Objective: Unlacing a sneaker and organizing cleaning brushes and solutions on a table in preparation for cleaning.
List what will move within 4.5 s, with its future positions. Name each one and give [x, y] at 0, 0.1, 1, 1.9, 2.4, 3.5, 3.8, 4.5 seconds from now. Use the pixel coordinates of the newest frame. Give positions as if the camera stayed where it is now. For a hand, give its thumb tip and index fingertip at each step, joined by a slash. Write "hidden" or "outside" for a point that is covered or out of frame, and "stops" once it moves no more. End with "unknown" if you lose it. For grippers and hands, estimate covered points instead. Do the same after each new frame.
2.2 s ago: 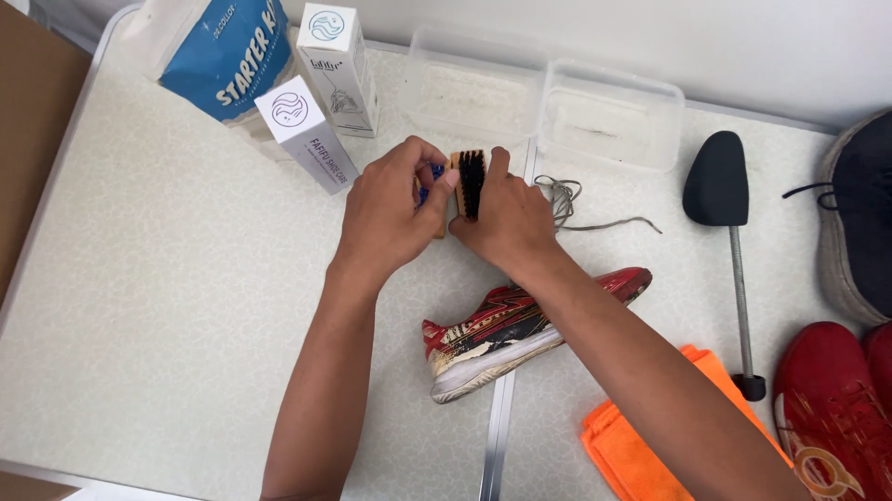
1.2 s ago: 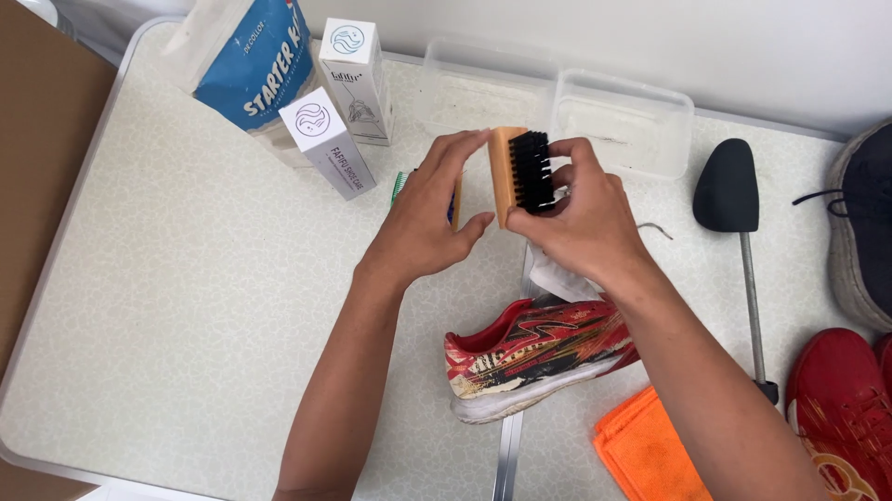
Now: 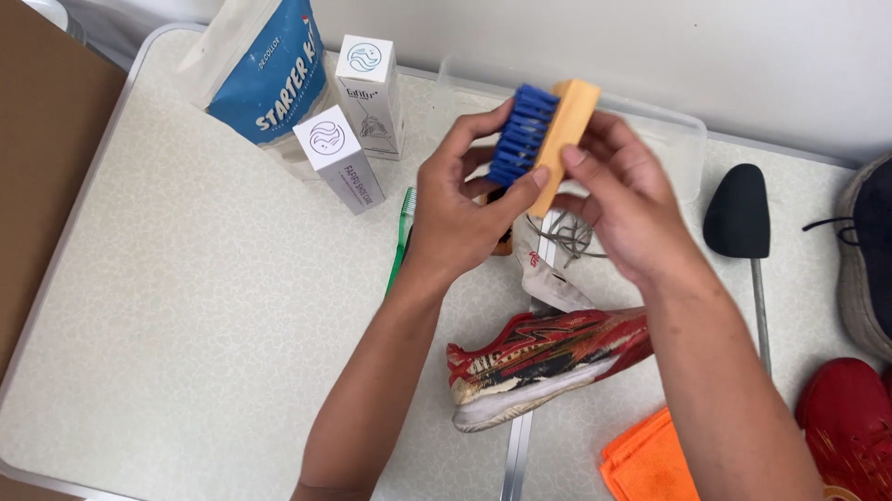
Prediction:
wooden brush with blue bristles: [544, 139] [560, 113] [503, 85] [620, 134] [630, 143] [673, 123] [678, 126] [697, 139]
left hand: [548, 176]/[518, 109] [539, 152]/[508, 82] [464, 106]/[475, 107] [522, 137]/[534, 132] [534, 145]/[543, 140] [551, 158]/[557, 157] [555, 163]/[563, 159] [622, 231]/[599, 200]
right hand: [568, 149]/[564, 112] [582, 114]/[579, 75] [511, 101]/[504, 58] [623, 150]/[622, 115] [634, 159]/[630, 126] [677, 141]/[693, 103] [681, 146]/[695, 113] [694, 158]/[745, 122]

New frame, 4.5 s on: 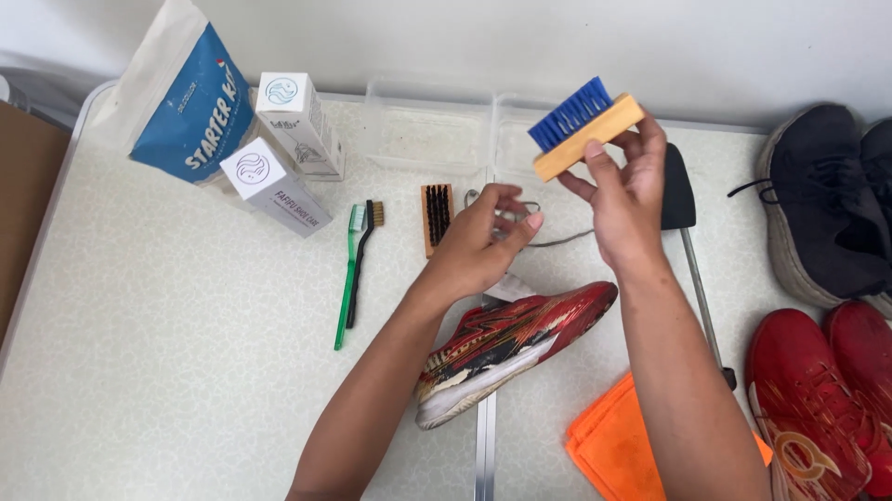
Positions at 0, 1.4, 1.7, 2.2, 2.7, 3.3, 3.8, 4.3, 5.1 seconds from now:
wooden brush with blue bristles: [585, 128] [411, 314] stops
white Fafifu box with blue logo: [300, 125] [300, 125] [296, 115] [331, 114] [502, 326] [512, 342] [499, 332] [526, 325] [498, 276]
left hand: [538, 219]/[521, 194] [347, 276]/[310, 246] [299, 203]/[280, 173] [326, 197]/[270, 158] [516, 359]/[501, 285] [524, 379]/[539, 312] [488, 367]/[515, 306] [518, 357]/[537, 300] [496, 311]/[506, 259]
right hand: [594, 145]/[632, 108] [343, 209]/[355, 173] [289, 149]/[308, 67] [310, 136]/[331, 70] [502, 377]/[508, 305] [570, 371]/[542, 318] [560, 329]/[586, 323] [550, 383]/[543, 366] [517, 280]/[524, 273]

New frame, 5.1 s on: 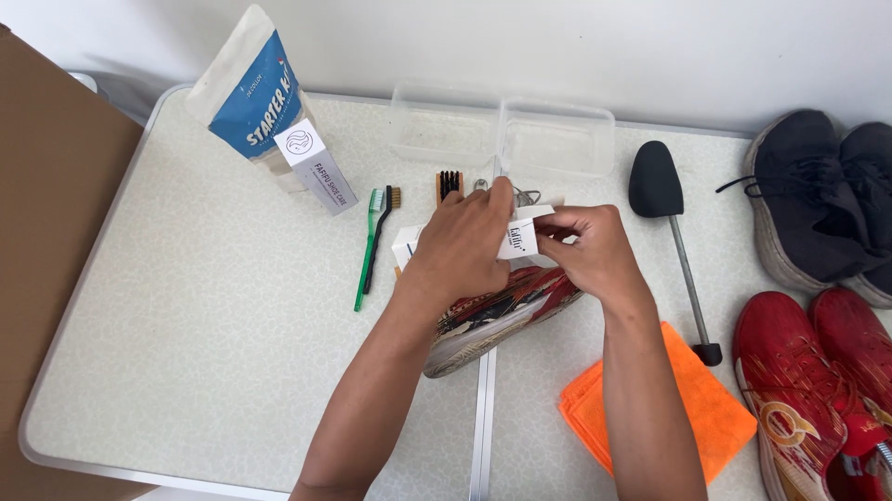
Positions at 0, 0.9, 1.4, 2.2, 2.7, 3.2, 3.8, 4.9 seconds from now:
white Fafifu box with blue logo: [502, 238] [466, 161] [500, 169] [397, 127] [382, 122] [378, 114] [474, 190] [475, 211]
white flip-cap bottle of cleaning solution: hidden hidden [628, 194] [555, 246] [545, 249] [552, 257] [552, 202] [538, 226]
left hand: [499, 264]/[508, 216] [548, 208]/[569, 186] [491, 203]/[476, 153] [424, 152]/[377, 127] [406, 148]/[360, 132] [420, 127]/[360, 138] [511, 222]/[466, 181] [493, 234]/[463, 177]
right hand: [518, 237]/[524, 232] [563, 216]/[573, 209] [700, 201]/[726, 180] [595, 223]/[629, 207] [575, 228]/[610, 213] [593, 233]/[596, 211] [509, 178]/[498, 188] [482, 213]/[482, 201]

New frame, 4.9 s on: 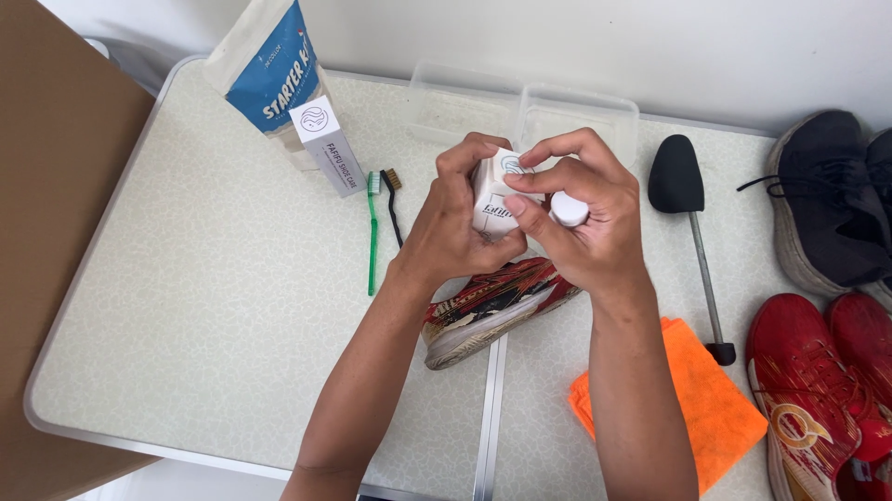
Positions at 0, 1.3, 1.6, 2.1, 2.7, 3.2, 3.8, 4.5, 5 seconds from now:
white Fafifu box with blue logo: [502, 192] [372, 104] [369, 100] [374, 106] stops
white flip-cap bottle of cleaning solution: [567, 209] [403, 97] [400, 94] [488, 140] [616, 223] [594, 230] [551, 190] [656, 87] [647, 81]
left hand: [516, 218]/[492, 156] [315, 98]/[280, 83] [321, 99]/[280, 81] [490, 202]/[475, 139] [606, 270]/[593, 225] [587, 263]/[586, 214] [569, 205]/[556, 160] [541, 241]/[525, 181] [542, 256]/[532, 194]
right hand: [510, 194]/[511, 182] [376, 119]/[362, 55] [371, 125]/[363, 38] [469, 75]/[504, 14] [643, 207]/[629, 165] [666, 168]/[610, 156] [589, 166]/[539, 169] [663, 68]/[669, 76] [639, 69]/[666, 69]

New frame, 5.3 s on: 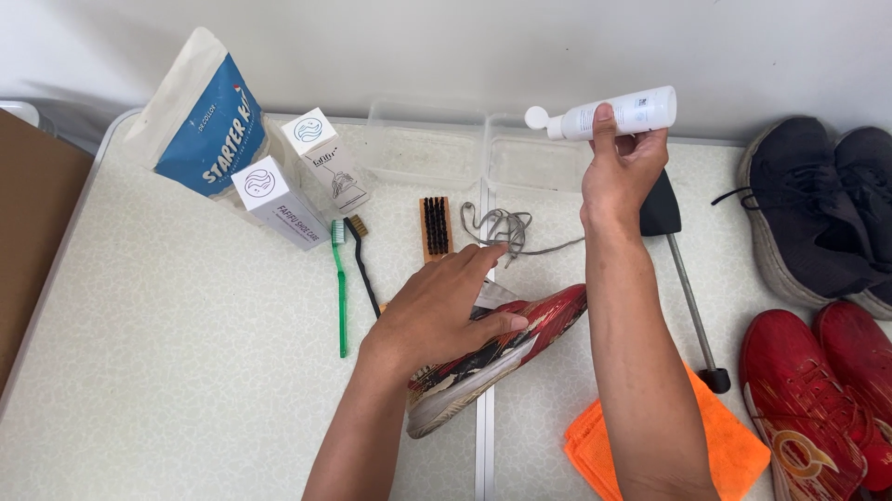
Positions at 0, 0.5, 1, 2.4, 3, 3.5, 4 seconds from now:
wooden brush with blue bristles: hidden hidden [431, 304] [419, 261] [407, 219] [430, 245] [425, 234]
white flip-cap bottle of cleaning solution: [613, 114] [628, 117] [614, 173] [603, 128] [621, 131] [606, 194] [623, 196]
left hand: [520, 326]/[504, 248] [521, 322]/[504, 248] [438, 322]/[423, 260] [424, 277]/[411, 248] [431, 229]/[391, 191] [435, 208]/[428, 205] [398, 200]/[414, 179]
right hand: [603, 103]/[629, 100] [631, 98]/[645, 102] [650, 165]/[622, 170] [593, 112]/[620, 114] [633, 125]/[640, 122] [626, 195]/[615, 201] [651, 202]/[628, 204]

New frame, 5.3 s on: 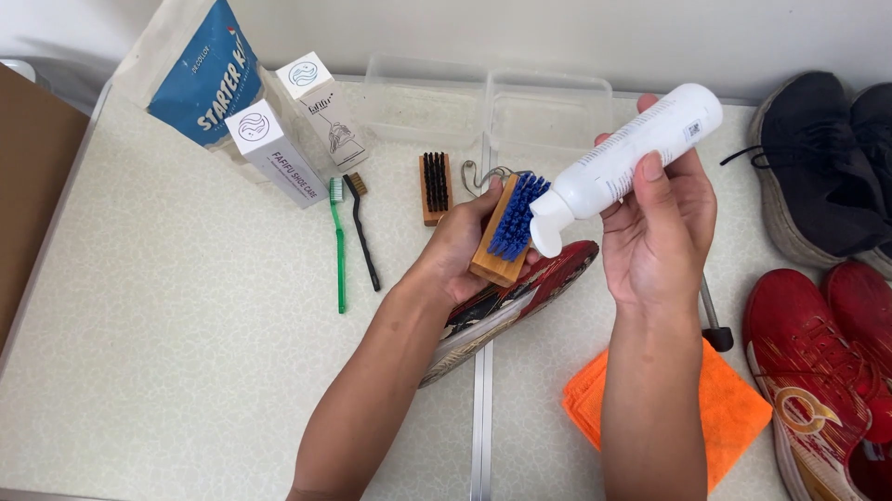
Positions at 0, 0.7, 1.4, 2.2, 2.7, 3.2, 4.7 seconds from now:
wooden brush with blue bristles: [510, 225] [519, 232] [528, 239] [513, 238] [524, 234] [507, 222] [492, 212]
white flip-cap bottle of cleaning solution: [631, 150] [621, 156] [659, 145] [626, 163] [679, 134] [669, 129] [664, 128]
left hand: [504, 174]/[538, 213] [513, 177]/[542, 206] [524, 180]/[558, 214] [518, 179]/[543, 202] [516, 177]/[552, 205] [499, 166]/[537, 192] [481, 157]/[525, 184]
right hand: [649, 155]/[643, 126] [636, 155]/[640, 110] [681, 140]/[689, 102] [632, 169]/[649, 109] [698, 145]/[730, 116] [682, 156]/[708, 108] [677, 157]/[677, 129]

